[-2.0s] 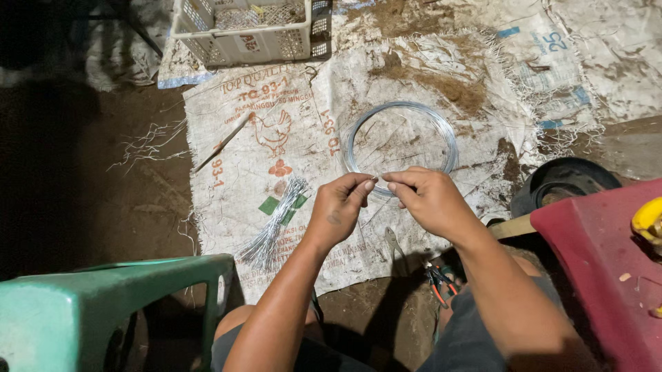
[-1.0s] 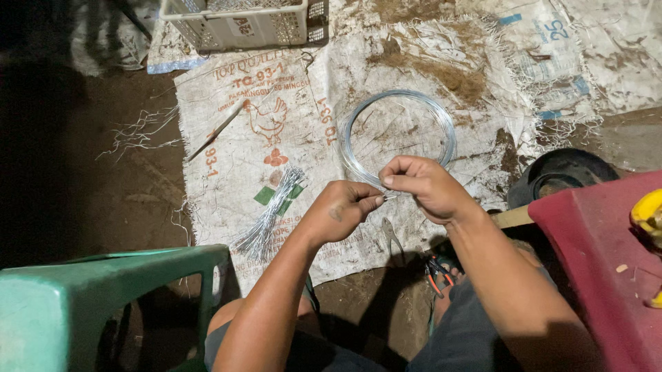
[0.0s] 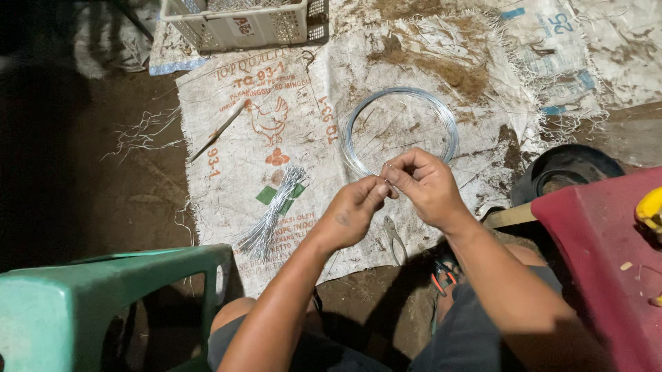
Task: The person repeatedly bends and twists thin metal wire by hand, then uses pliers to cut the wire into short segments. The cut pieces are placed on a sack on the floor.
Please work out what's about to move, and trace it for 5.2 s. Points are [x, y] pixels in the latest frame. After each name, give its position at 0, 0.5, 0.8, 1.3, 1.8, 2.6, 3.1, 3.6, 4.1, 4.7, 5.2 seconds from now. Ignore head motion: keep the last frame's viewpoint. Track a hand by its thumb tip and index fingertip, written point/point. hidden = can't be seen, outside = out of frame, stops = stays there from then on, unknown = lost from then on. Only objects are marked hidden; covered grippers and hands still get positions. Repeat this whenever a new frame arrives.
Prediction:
thin metal wire piece: [387, 185] [391, 180] [388, 182] [382, 198] [385, 232] [327, 207] [302, 205] [295, 212] [342, 189] [303, 205] [304, 213]
left hand: [389, 187]/[395, 196] [390, 185]/[394, 203] [389, 188]/[391, 210] [393, 176]/[398, 193] [356, 157]/[373, 165] [265, 145]/[284, 139] [228, 132]/[249, 130] [221, 132]/[243, 128] [332, 167]/[342, 159] [266, 141]/[281, 141] [269, 141]/[286, 135]
right hand: [391, 173]/[392, 174] [400, 174]/[396, 157] [392, 176]/[386, 177] [394, 161]/[386, 166] [389, 164]/[367, 169] [345, 229]/[330, 231] [348, 240]/[332, 246] [342, 263]/[336, 273] [357, 210]/[347, 217] [337, 256]/[334, 262] [338, 272]/[334, 274]

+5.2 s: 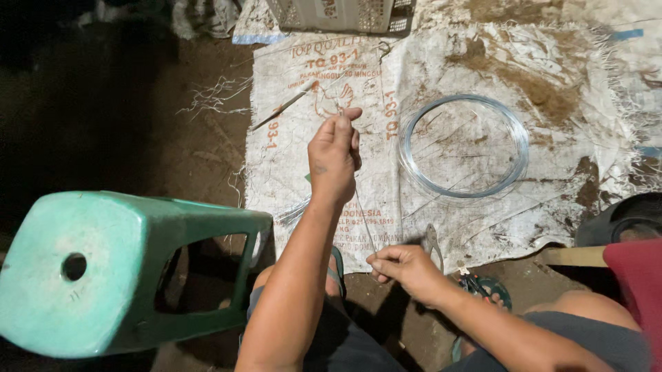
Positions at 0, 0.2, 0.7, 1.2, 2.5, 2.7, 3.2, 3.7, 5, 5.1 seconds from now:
thin metal wire piece: [357, 196] [362, 201] [380, 196] [460, 213] [439, 198] [448, 205] [440, 209] [432, 203] [434, 205] [436, 206]
left hand: [343, 119]/[360, 117] [357, 123]/[362, 119] [384, 138]/[391, 138] [450, 216]/[453, 225] [428, 209]/[425, 207] [433, 221]/[430, 218] [436, 223]/[439, 219] [423, 204]/[418, 204] [421, 225]/[417, 228] [428, 232]/[422, 231]
right hand: [375, 262]/[370, 264] [372, 260]/[374, 270] [366, 260]/[358, 252] [473, 205]/[463, 191] [449, 219]/[444, 207] [457, 213]/[455, 207] [445, 205]/[439, 209] [439, 208]/[441, 211] [455, 218]/[444, 213] [450, 216]/[448, 215]

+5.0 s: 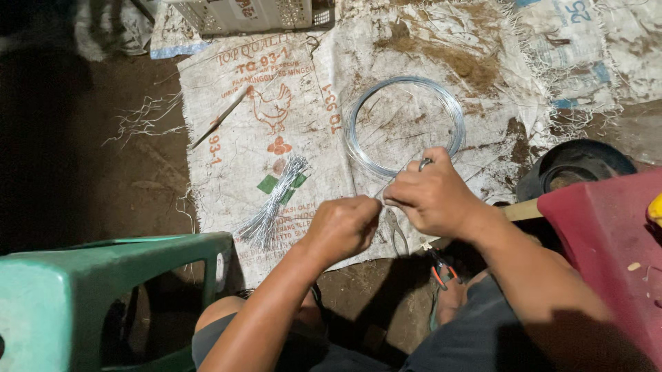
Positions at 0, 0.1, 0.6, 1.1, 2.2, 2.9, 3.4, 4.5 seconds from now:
thin metal wire piece: [381, 193] [383, 194] [368, 186] [373, 193] [367, 193] [372, 195] [375, 196] [365, 190]
left hand: [373, 216]/[369, 219] [379, 221]/[374, 222] [364, 189]/[360, 191] [365, 194]/[364, 193] [360, 195]/[358, 193] [367, 199]/[368, 202] [367, 205]/[363, 207] [359, 192]/[359, 188]
right hand: [401, 203]/[391, 200] [397, 201]/[394, 201] [373, 190]/[371, 201] [380, 197]/[380, 194] [375, 200]/[374, 202] [377, 194]/[373, 202] [393, 196]/[384, 197] [374, 197]/[373, 196]

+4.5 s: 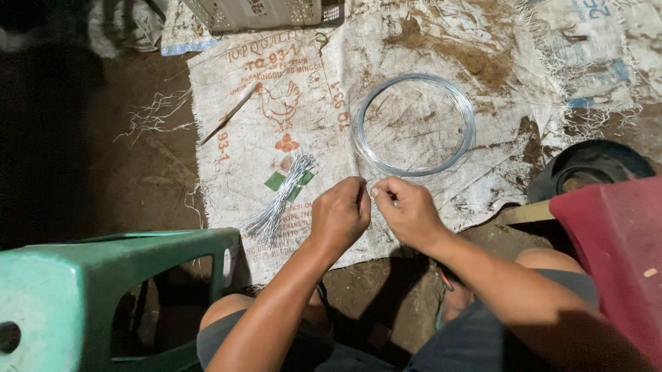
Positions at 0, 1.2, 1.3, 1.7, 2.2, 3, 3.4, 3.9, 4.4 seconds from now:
thin metal wire piece: [369, 188] [380, 191] [379, 191] [380, 186] [380, 189] [386, 192] [387, 193] [383, 193] [381, 192]
left hand: [363, 190]/[363, 186] [374, 194]/[376, 194] [374, 194]/[376, 195] [374, 191]/[378, 180] [376, 190]/[377, 184] [379, 204]/[380, 190] [381, 201]/[381, 194] [381, 197]/[376, 195] [376, 186]/[376, 199]
right hand: [378, 195]/[378, 194] [385, 192]/[384, 190] [386, 192]/[384, 192] [386, 184]/[387, 188] [385, 189]/[389, 186] [388, 191]/[392, 198] stops

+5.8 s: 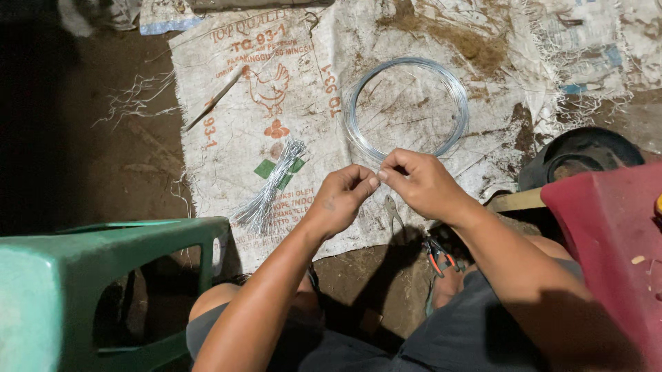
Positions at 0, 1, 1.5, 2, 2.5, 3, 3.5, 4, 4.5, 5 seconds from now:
thin metal wire piece: [378, 177] [407, 152] [397, 166] [391, 174] [362, 161] [351, 169] [321, 172] [312, 179] [323, 168] [334, 158]
grey metal pliers: [393, 215] [393, 215] [393, 215] [393, 215] [393, 215] [393, 215] [393, 215] [393, 215] [398, 201] [393, 134]
left hand: [377, 182]/[375, 186] [401, 162]/[401, 159] [387, 181]/[389, 175] [382, 170]/[385, 181] [352, 149]/[358, 146] [339, 145]/[342, 146] [278, 115]/[284, 117] [287, 123]/[292, 122] [317, 132]/[320, 126] [331, 137]/[338, 134]
right hand: [384, 176]/[387, 175] [411, 143]/[415, 150] [405, 164]/[405, 166] [395, 170]/[397, 172] [379, 170]/[376, 164] [361, 176]/[353, 181] [347, 203]/[340, 211] [412, 222]/[422, 214] [398, 221]/[409, 209] [391, 149]/[390, 142]

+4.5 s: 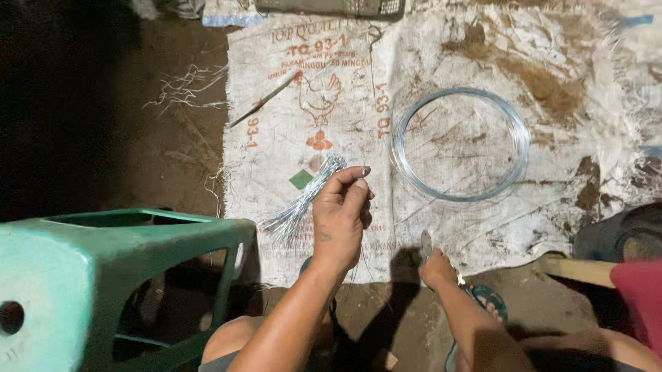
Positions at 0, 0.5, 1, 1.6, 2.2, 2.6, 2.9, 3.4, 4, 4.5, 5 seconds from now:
thin metal wire piece: [361, 222] [376, 214] [391, 228] [411, 234] [409, 233] [409, 231] [405, 229] [403, 221] [403, 223] [398, 215] [400, 216]
grey metal pliers: [426, 249] [444, 192] [427, 230] [435, 250] [433, 249] [432, 251] [428, 247] [427, 244] stops
left hand: [361, 182]/[365, 174] [377, 192]/[384, 189] [394, 206]/[396, 205] [413, 236]/[414, 227] [410, 237]/[410, 231] [407, 234]/[407, 228] [403, 230]/[402, 223] [401, 225]/[398, 216] [405, 229]/[402, 225] [394, 213]/[392, 205] [398, 218]/[399, 220]
right hand: [421, 266]/[435, 254] [433, 201]/[432, 191] [420, 250]/[409, 217] [439, 258]/[435, 209] [440, 254]/[436, 212] [440, 253]/[432, 213] [438, 246]/[426, 212] [434, 252]/[426, 209] [431, 249]/[420, 212] stops

